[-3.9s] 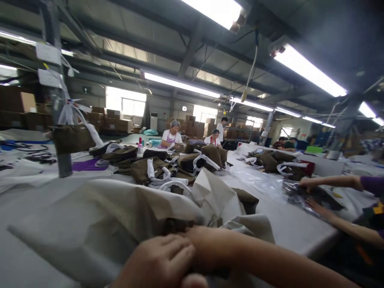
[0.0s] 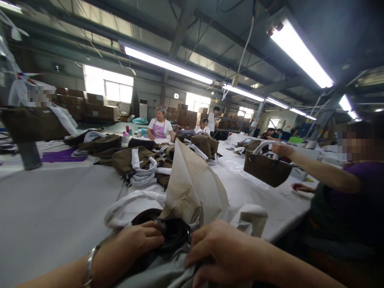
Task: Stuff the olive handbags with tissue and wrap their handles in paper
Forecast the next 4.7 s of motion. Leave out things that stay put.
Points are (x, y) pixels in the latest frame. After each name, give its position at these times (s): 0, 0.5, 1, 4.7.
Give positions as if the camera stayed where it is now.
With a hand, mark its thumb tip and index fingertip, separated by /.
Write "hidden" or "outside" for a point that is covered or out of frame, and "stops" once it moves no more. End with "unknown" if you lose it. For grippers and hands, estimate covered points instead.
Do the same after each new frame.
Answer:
olive handbag with white-wrapped handles: (156, 268) (156, 268) (158, 259) outside
large sheet of stuffing tissue: (192, 220) (187, 219) (187, 220) (115, 211)
coiled dark shoulder strap: (165, 230) (161, 226) (157, 223) hidden
right hand: outside/(184, 268) (180, 215)/(176, 219) (172, 204)/(161, 199) (136, 230)/(124, 202)

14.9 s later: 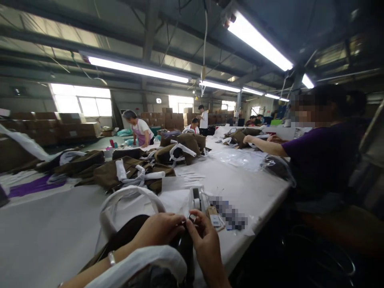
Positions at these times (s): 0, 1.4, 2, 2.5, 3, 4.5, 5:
olive handbag with white-wrapped handles: (144, 260) (144, 279) (135, 283) outside outside hidden hidden
left hand: (178, 231)/(185, 224) (88, 272)/(102, 270) (51, 283)/(63, 266) (102, 267)/(116, 248) (109, 279)/(118, 267) unknown
right hand: (188, 220)/(189, 214) (204, 212)/(202, 210) (200, 237)/(203, 214) (174, 243)/(169, 233) (166, 253)/(165, 240) (169, 231)/(164, 227) (147, 225)/(149, 220)

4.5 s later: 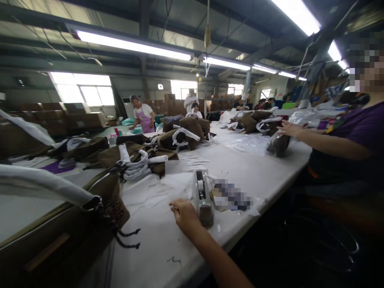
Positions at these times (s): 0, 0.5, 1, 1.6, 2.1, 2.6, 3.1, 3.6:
olive handbag with white-wrapped handles: hidden hidden (68, 253) (131, 262) (128, 265) (116, 280) (115, 275) outside
small white paper strip: hidden (164, 188) (170, 174) (149, 223) (133, 197) (131, 196) (130, 200) (121, 207)
right hand: (173, 209)/(168, 206) (152, 203)/(154, 199) (169, 178)/(169, 174) (135, 202)/(132, 216) (137, 217)/(142, 223) (140, 213)/(139, 215) (125, 199)/(125, 209) (133, 206)/(119, 208)

